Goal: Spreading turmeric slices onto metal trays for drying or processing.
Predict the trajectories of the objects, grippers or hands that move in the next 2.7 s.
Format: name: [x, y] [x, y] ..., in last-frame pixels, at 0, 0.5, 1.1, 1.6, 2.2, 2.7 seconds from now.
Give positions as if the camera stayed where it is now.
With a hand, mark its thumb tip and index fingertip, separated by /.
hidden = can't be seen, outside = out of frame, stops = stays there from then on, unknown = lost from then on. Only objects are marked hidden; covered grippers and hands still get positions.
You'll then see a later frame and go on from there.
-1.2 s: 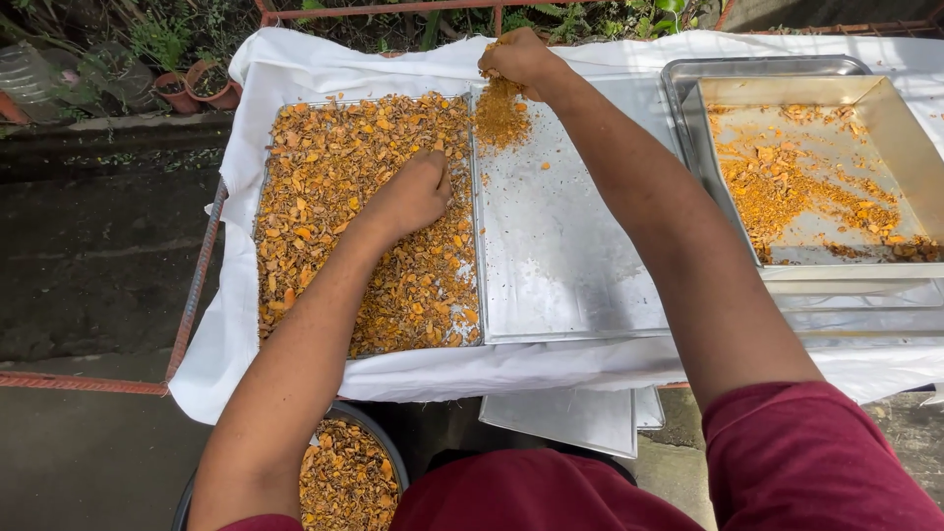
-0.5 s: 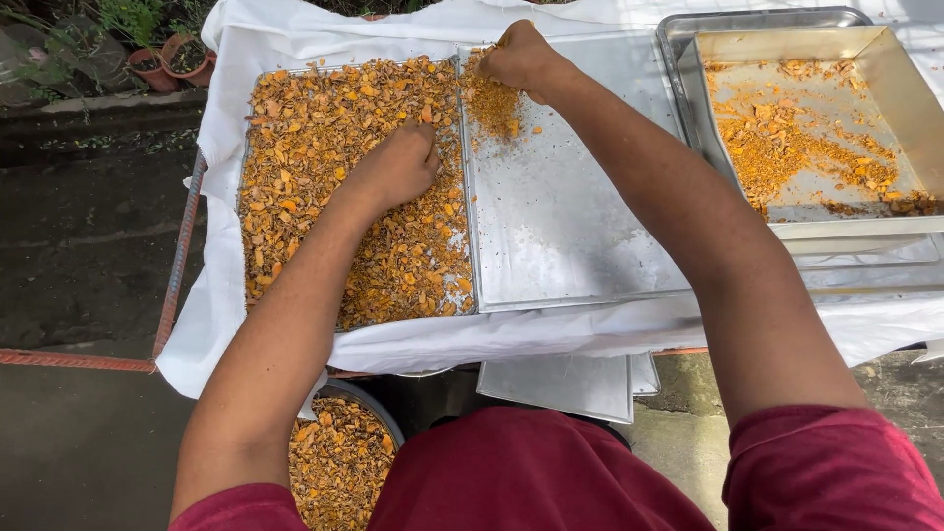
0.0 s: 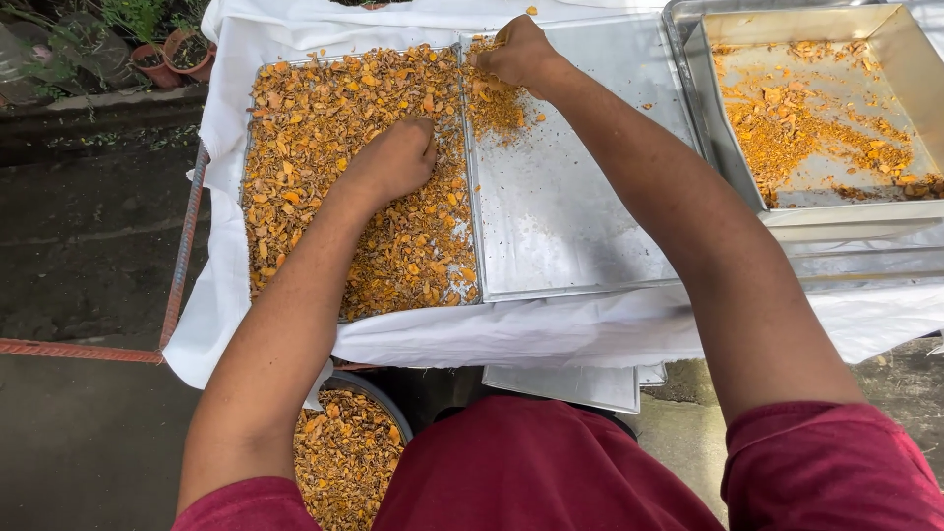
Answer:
handful of orange turmeric pieces: [491, 77] [494, 95] [501, 110] [508, 125] [499, 145] [511, 138]
left hand: [427, 152]/[427, 164] [445, 157]/[445, 169] [438, 162]/[438, 175] [443, 163]/[438, 177] [459, 167]/[445, 180] [491, 120]/[491, 117]
right hand: [470, 62]/[501, 62] [467, 83]/[507, 90] [488, 97]/[506, 93] [481, 114]/[487, 109] [479, 117]/[491, 115] [542, 109]/[527, 99]

